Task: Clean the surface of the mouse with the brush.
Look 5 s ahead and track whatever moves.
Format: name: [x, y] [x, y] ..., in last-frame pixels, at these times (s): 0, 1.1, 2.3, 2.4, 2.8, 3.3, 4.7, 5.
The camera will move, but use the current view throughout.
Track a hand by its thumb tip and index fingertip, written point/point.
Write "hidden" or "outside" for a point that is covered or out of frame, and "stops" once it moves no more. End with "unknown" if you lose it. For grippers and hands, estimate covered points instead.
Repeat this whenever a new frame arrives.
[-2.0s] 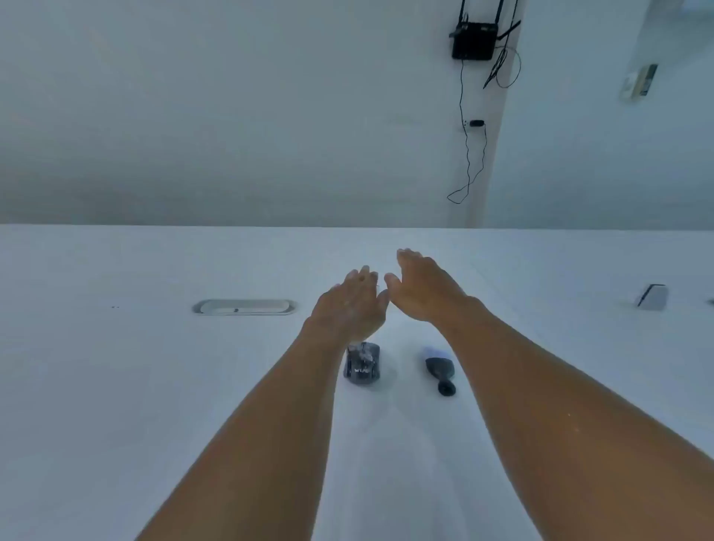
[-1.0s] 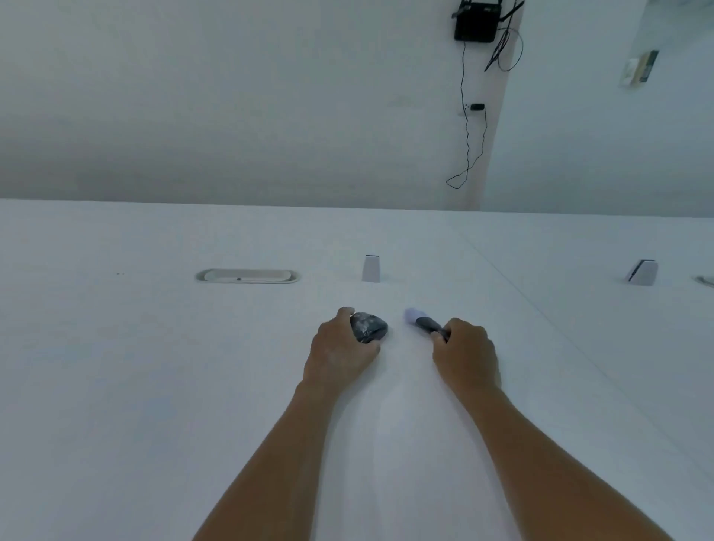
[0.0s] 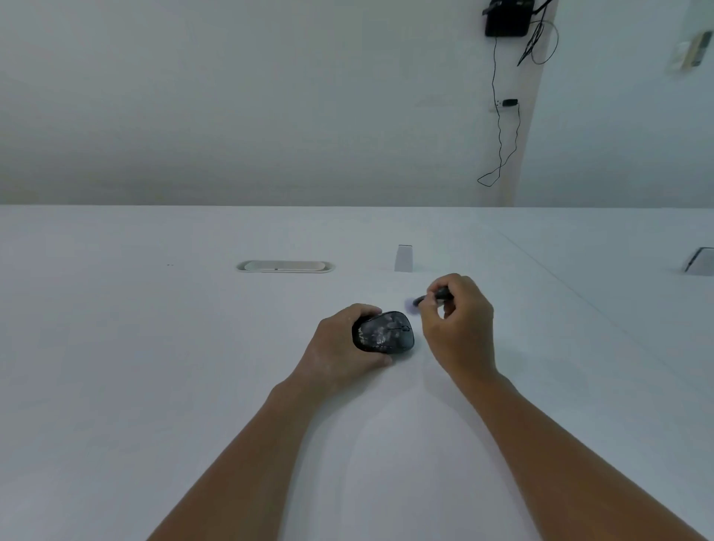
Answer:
black computer mouse: [384, 332] [391, 334] [398, 337] stops
black brush with lilac bristles: [430, 299] [444, 291] [413, 303] [412, 303] [408, 305] [415, 306] [436, 324] [440, 332]
left hand: [389, 365]/[384, 320] [404, 360]/[383, 296] [405, 361]/[388, 295] [404, 361]/[390, 297] [401, 362]/[389, 297] [407, 363]/[392, 298] [401, 363]/[403, 322] [403, 364]/[402, 323]
right hand: [433, 298]/[433, 298] [440, 270]/[445, 289] [409, 284]/[414, 292] [407, 281]/[414, 289] [402, 292]/[409, 299] [413, 289]/[417, 297] [434, 299]/[440, 311] [430, 306]/[439, 318]

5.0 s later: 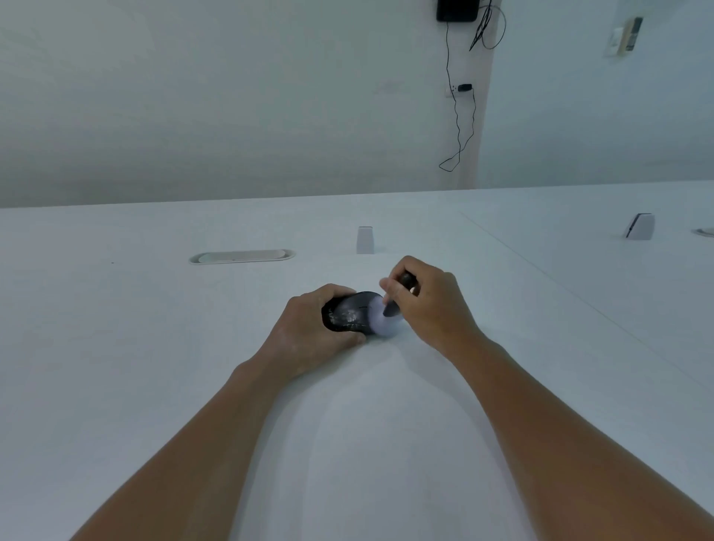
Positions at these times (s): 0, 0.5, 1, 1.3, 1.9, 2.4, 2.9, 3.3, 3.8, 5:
black brush with lilac bristles: [395, 303] [385, 303] [388, 305] [383, 302] [366, 300] [349, 307] [397, 300] [396, 291] [370, 290] [401, 290]
left hand: [362, 340]/[360, 299] [366, 340]/[360, 301] [366, 341]/[361, 302] [365, 342]/[360, 303] [367, 345]/[358, 303] [365, 331]/[352, 307] [370, 346]/[358, 299] [360, 346]/[358, 300] [375, 338]/[355, 282] [365, 344]/[358, 305]
right hand: [385, 279]/[394, 290] [372, 281]/[384, 292] [375, 283]/[385, 294] [368, 284]/[377, 291] [366, 284]/[366, 290] [336, 292]/[337, 299] [393, 282]/[392, 290] [403, 274]/[402, 280] [369, 272]/[378, 280] [404, 277]/[404, 285]

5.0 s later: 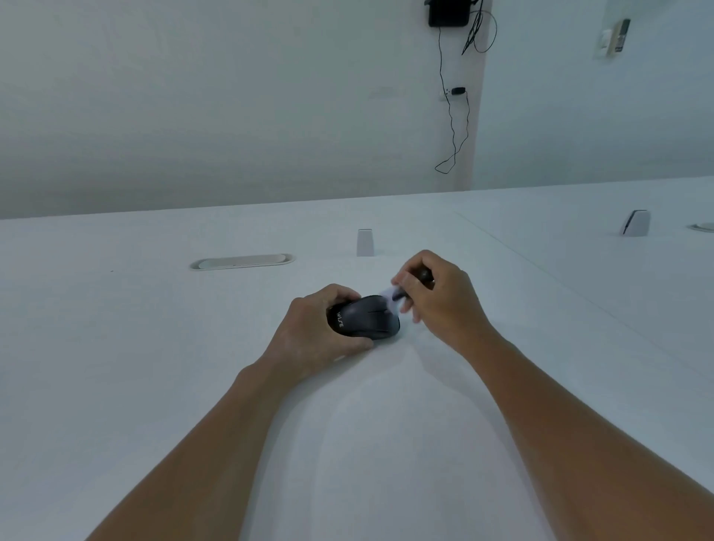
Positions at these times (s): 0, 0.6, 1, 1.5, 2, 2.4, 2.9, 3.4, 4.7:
black brush with lilac bristles: [404, 290] [394, 303] [406, 307] [403, 307] [407, 301] [393, 284] [380, 299] [369, 301] [368, 299]
left hand: [370, 345]/[362, 306] [370, 347]/[360, 312] [372, 347]/[361, 313] [371, 346]/[361, 312] [366, 349]/[367, 288] [366, 336]/[385, 305] [367, 325]/[346, 329] [362, 326]/[345, 337] [359, 322]/[347, 334]
right hand: [406, 278]/[407, 285] [397, 280]/[400, 292] [399, 282]/[401, 292] [399, 285]/[401, 296] [405, 295]/[401, 296] [397, 268]/[396, 274] [379, 278]/[382, 283] [364, 289]/[367, 294] [367, 288]/[373, 293]

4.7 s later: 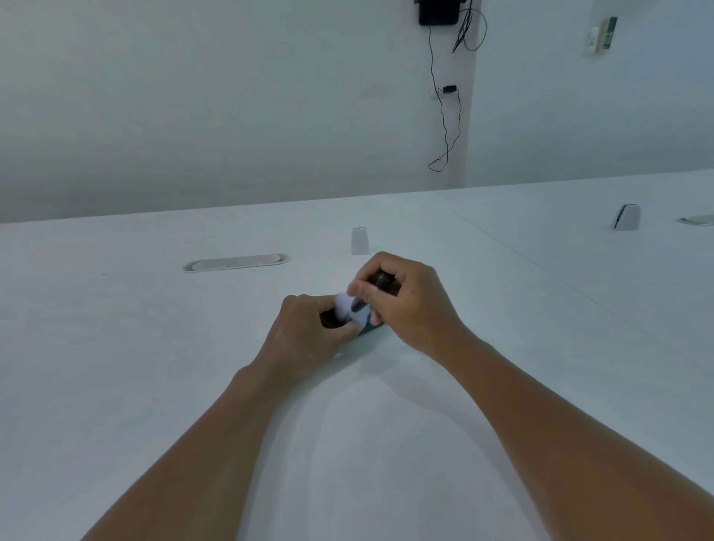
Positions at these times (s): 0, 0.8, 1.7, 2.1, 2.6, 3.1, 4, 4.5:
black computer mouse: [353, 316] [361, 313] [358, 315] [358, 316] [367, 318] [363, 318] [366, 328] [365, 329]
black brush with lilac bristles: [364, 297] [400, 283] [386, 303] [375, 299] [390, 290] [414, 292] [419, 309] [410, 313]
left hand: [355, 320]/[343, 332] [358, 328]/[367, 302] [363, 329]/[356, 321] [361, 328]/[352, 325] [359, 332]/[348, 327] [357, 337]/[363, 318] [358, 343]/[370, 316] [359, 346]/[369, 317]
right hand: [362, 286]/[368, 290] [399, 262]/[406, 272] [367, 273]/[378, 285] [363, 281]/[378, 288] [375, 271]/[392, 281] [402, 262]/[414, 278] [415, 288]/[431, 309] [403, 289]/[420, 306]

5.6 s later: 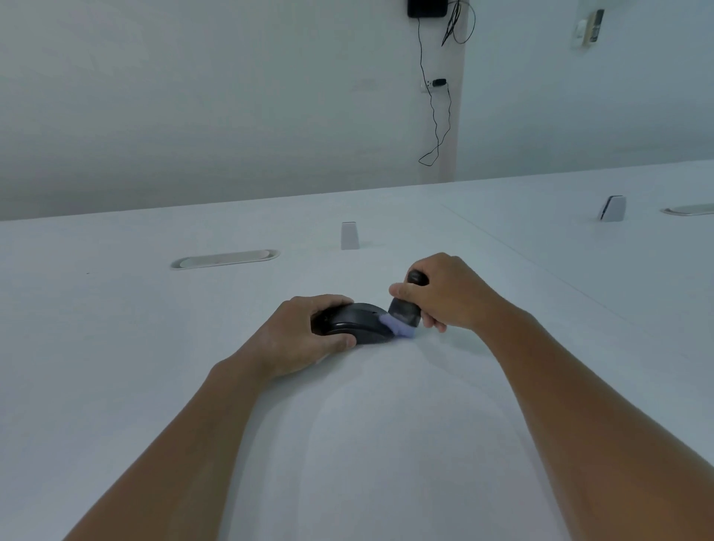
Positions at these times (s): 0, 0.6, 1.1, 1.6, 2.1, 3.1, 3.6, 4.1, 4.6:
black computer mouse: [355, 323] [359, 311] [360, 311] [365, 313] [366, 309] [357, 305] [360, 311] [367, 319] [370, 320]
black brush with lilac bristles: [406, 307] [401, 281] [376, 275] [369, 285] [397, 274] [401, 282] [411, 278] [396, 272] [395, 292]
left hand: [350, 340]/[358, 309] [359, 337]/[353, 292] [360, 322]/[358, 293] [363, 329]/[357, 292] [362, 324]/[361, 293] [350, 334]/[357, 289] [356, 314]/[362, 293] [363, 331]/[374, 307] [373, 343]/[362, 295]
right hand: [395, 286]/[419, 302] [393, 264]/[406, 278] [362, 258]/[370, 256] [367, 260]/[377, 266] [391, 262]/[397, 270] [401, 270]/[403, 280] [416, 254]/[420, 265] [392, 250]/[403, 258] [379, 272]/[400, 281]

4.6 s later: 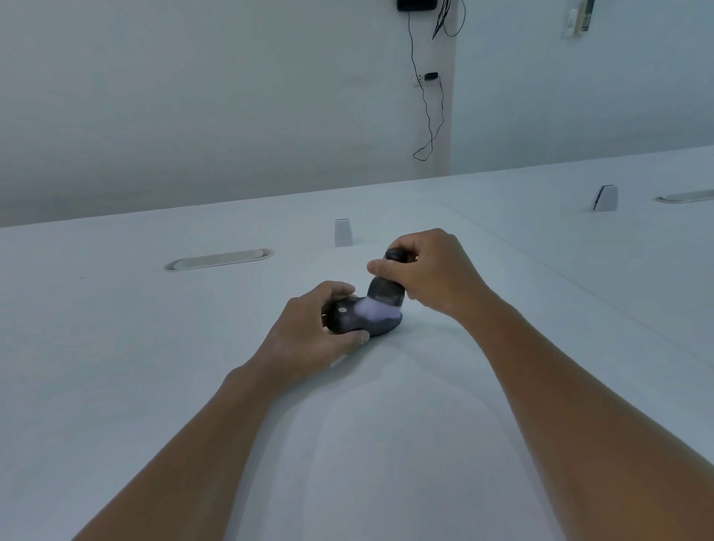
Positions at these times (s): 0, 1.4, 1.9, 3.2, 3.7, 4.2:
black brush with lilac bristles: [386, 288] [403, 288] [368, 278] [359, 282] [379, 294] [408, 290]
left hand: [365, 339]/[354, 292] [363, 337]/[357, 288] [361, 339]/[360, 291] [366, 338]/[353, 282] [366, 339]/[357, 286] [352, 333]/[357, 283]
right hand: [370, 268]/[391, 276] [395, 273]/[394, 272] [366, 269]/[366, 271] [351, 268]/[357, 271] [376, 274]/[380, 278] [412, 272]/[410, 282]

